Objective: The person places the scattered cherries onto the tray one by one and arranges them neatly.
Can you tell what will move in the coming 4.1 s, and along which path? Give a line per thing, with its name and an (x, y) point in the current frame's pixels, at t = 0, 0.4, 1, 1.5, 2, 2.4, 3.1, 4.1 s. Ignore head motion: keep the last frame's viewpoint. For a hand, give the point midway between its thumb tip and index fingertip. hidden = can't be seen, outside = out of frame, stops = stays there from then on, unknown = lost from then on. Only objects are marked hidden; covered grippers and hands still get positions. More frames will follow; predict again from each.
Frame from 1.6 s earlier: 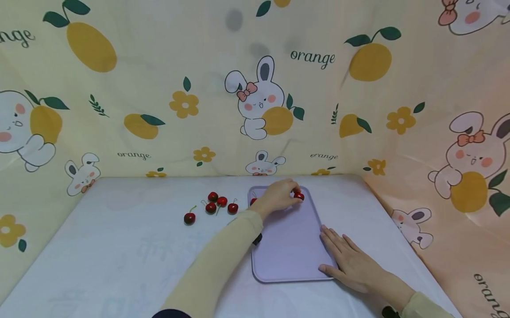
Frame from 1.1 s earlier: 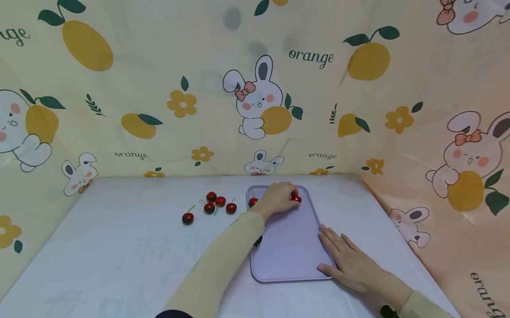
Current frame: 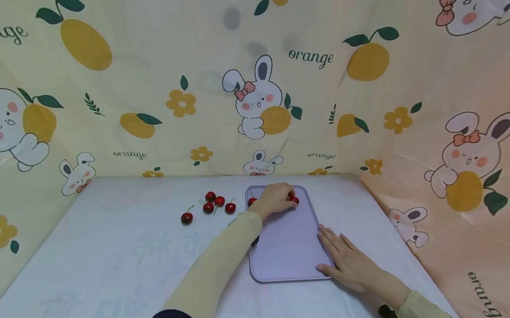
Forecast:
left hand: (300, 201) (301, 196) (297, 188) (262, 190) (240, 200) (237, 206) (238, 210) (240, 210)

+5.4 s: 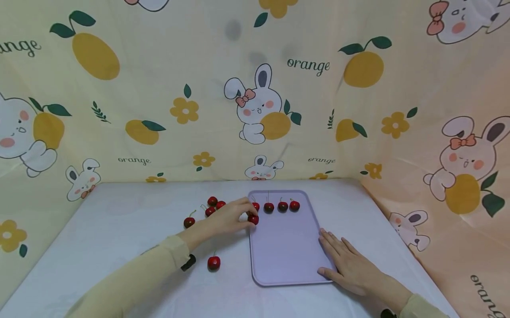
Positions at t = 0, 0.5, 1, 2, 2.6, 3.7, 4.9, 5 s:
left hand: (260, 221) (263, 229) (264, 232) (260, 222) (240, 209) (197, 218) (196, 223) (196, 223)

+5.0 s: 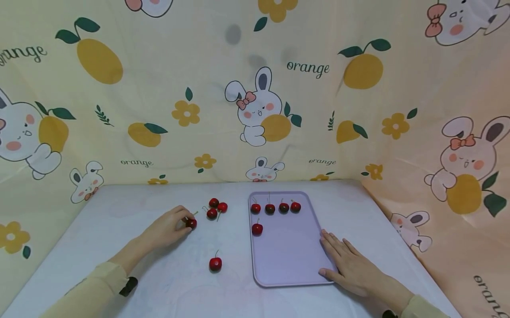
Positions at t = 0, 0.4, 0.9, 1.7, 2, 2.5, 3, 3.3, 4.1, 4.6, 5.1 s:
red cherry: (191, 223) (192, 222) (198, 216) (223, 211) (233, 209) (249, 212) (260, 217) (265, 219) (271, 226) stops
left hand: (197, 225) (198, 224) (205, 219) (230, 212) (240, 211) (255, 213) (266, 219) (271, 221) (278, 228) stops

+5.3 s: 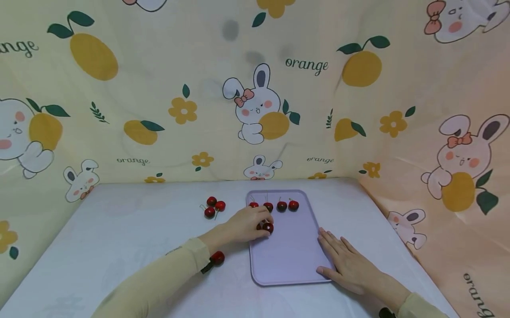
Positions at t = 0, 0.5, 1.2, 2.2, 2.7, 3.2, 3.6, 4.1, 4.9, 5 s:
red cherry: (218, 258) (218, 258) (218, 258) (218, 258) (218, 258) (219, 258) (219, 257) (223, 252) (246, 240) (250, 239)
left hand: (276, 228) (269, 216) (238, 216) (222, 251) (225, 260) (227, 261) (227, 261) (231, 256) (254, 243) (257, 242)

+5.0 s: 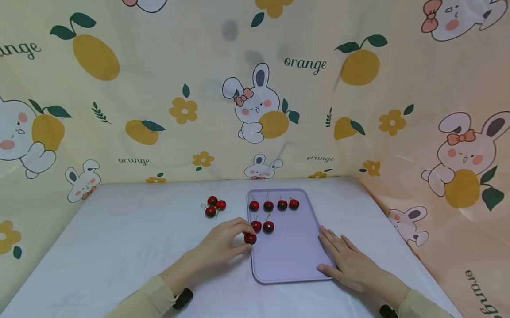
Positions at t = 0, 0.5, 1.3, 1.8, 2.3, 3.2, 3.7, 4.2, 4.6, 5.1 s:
red cherry: (250, 238) (263, 229) (277, 219) (281, 218) (282, 221) (282, 224) stops
left hand: (258, 240) (270, 232) (284, 221) (288, 219) (290, 223) (290, 226) (290, 223) (283, 212) (266, 204) (240, 199)

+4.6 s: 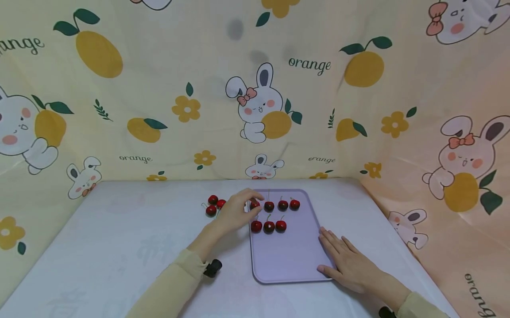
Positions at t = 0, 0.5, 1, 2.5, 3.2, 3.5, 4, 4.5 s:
red cherry: (211, 210) (211, 210) (211, 210) (212, 210) (214, 205) (222, 202) (238, 203) (262, 204)
left hand: (268, 204) (242, 199) (221, 201) (220, 212) (222, 206) (229, 204) (245, 204) (268, 205)

